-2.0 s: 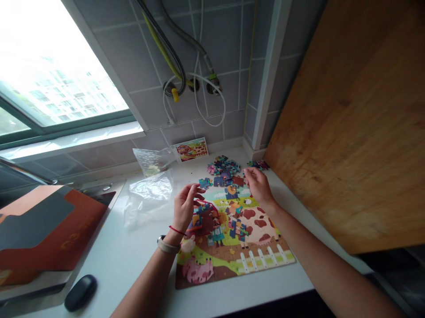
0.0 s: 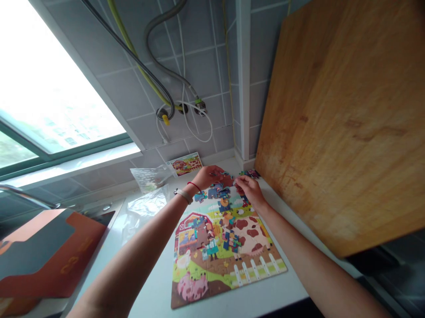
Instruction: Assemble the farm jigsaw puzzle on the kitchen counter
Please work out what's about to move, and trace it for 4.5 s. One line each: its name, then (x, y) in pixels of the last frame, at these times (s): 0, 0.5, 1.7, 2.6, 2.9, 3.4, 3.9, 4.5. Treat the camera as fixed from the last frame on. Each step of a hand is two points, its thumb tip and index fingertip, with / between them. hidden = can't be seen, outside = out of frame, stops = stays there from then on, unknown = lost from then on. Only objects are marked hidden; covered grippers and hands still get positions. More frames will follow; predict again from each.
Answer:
brown jigsaw piece: (227, 180) (225, 188) (223, 213) (211, 227) (211, 227) (210, 230) (209, 238) (209, 236)
left hand: (222, 179)/(224, 174) (222, 183)/(222, 180) (203, 250)/(206, 229) (204, 249)/(202, 223) (205, 250)/(202, 224) (203, 252)/(201, 225) (196, 241)/(200, 233) (202, 255)/(206, 251)
right hand: (234, 178)/(236, 182) (228, 187)/(230, 186) (227, 217)/(233, 215) (216, 234)/(208, 220) (216, 239)/(209, 221) (215, 240)/(206, 227) (217, 240)/(209, 230) (216, 249)/(207, 240)

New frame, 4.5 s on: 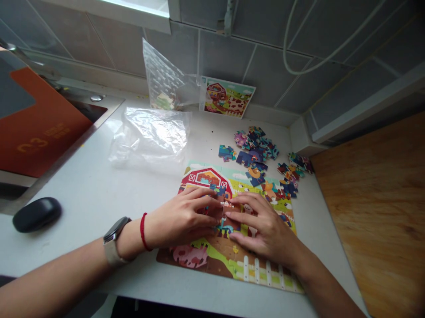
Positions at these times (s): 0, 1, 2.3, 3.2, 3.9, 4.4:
brown jigsaw piece: (230, 212) (232, 216) (242, 198) (236, 193) (244, 189) (244, 189)
blue and orange jigsaw piece: (221, 192) (221, 192) (216, 193) (229, 210) stops
left hand: (214, 230)/(220, 226) (213, 225)/(220, 226) (213, 219)/(224, 204) (216, 229)/(226, 220) (217, 229)/(226, 220) (228, 206)/(238, 204)
right hand: (232, 230)/(225, 214) (236, 231)/(243, 199) (246, 209)/(250, 195) (240, 204)/(232, 199) (267, 188)/(259, 182) (288, 178)/(278, 175)

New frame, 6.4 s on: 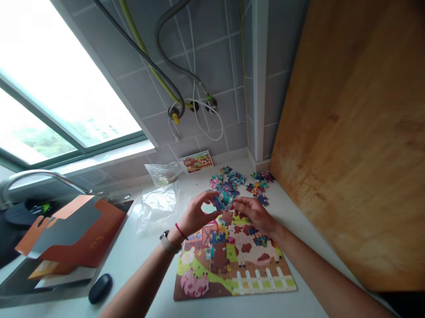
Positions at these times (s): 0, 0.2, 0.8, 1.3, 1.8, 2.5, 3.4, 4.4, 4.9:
teal and navy jigsaw piece: (220, 202) (217, 219) (205, 218) (209, 222) (213, 225) (212, 232) (213, 231) (206, 222) (210, 221)
left hand: (222, 210)/(220, 195) (215, 226)/(216, 212) (205, 224)/(205, 208) (215, 233)/(208, 214) (219, 238)/(210, 216) (220, 245)/(211, 224) (222, 243)/(215, 216) (212, 236)/(206, 212) (214, 233)/(208, 210)
right hand: (232, 203)/(230, 207) (229, 208)/(231, 213) (227, 205)/(234, 205) (225, 211)/(232, 215) (221, 225)/(221, 218) (216, 228)/(227, 236) (217, 225)/(227, 233) (221, 235)/(214, 209) (222, 221)/(225, 227)

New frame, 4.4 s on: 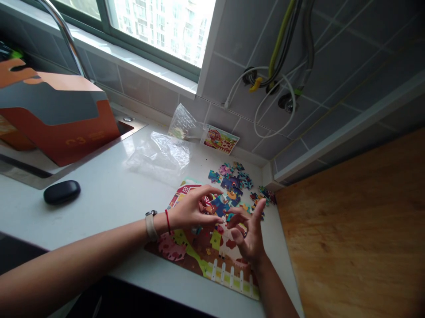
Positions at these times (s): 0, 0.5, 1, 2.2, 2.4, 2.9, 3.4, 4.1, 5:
teal and navy jigsaw piece: (220, 205) (220, 205) (218, 219) hidden hidden hidden hidden hidden hidden
left hand: (223, 221)/(222, 195) (219, 218)/(223, 194) (221, 235)/(220, 207) (199, 260)/(223, 216) (213, 240)/(221, 215) (222, 189)/(224, 180) unknown
right hand: (232, 226)/(236, 199) (234, 213)/(230, 218) (222, 228)/(218, 213) (249, 202)/(252, 202) (255, 200)/(254, 203) (252, 201)/(248, 204) stops

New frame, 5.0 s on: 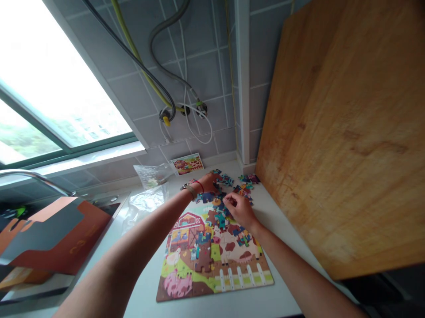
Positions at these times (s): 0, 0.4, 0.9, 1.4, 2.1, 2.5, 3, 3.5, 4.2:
navy and red jigsaw section: hidden (211, 186) (217, 195) (217, 199) (218, 200) (201, 205) (180, 247) (171, 255) (172, 250)
left hand: (218, 193)/(221, 181) (216, 183)/(215, 176) (224, 189)/(224, 182) (223, 190)/(223, 184) (219, 197)/(221, 183) (202, 210)/(210, 191) (178, 249)/(191, 222) (181, 242)/(183, 229) (152, 275)/(158, 262)
right hand: (224, 199)/(224, 203) (223, 199)/(224, 204) (223, 199)/(225, 198) (224, 200)/(225, 199) (222, 200)/(224, 199) (225, 195)/(228, 190) (191, 244)/(187, 244) (176, 279)/(171, 277) (183, 258)/(168, 256)

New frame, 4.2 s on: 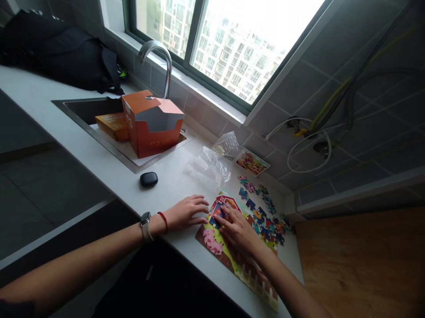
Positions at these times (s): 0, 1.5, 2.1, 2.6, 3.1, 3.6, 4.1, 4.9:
small dark jigsaw piece: hidden hidden hidden hidden hidden (263, 220) (265, 215) (242, 220)
left hand: (207, 221)/(209, 215) (205, 213)/(208, 215) (241, 211)/(242, 210) (255, 223)/(267, 213) (270, 222)/(268, 216) (255, 220)/(266, 216) (264, 212)/(269, 214) (249, 216)/(248, 217)
right hand: (222, 229)/(213, 216) (301, 282)/(291, 265) (313, 293)/(297, 280) (305, 288)/(290, 288) (306, 287)/(286, 291) (294, 285)/(277, 293) (293, 287)/(273, 288) (294, 287)/(274, 291)

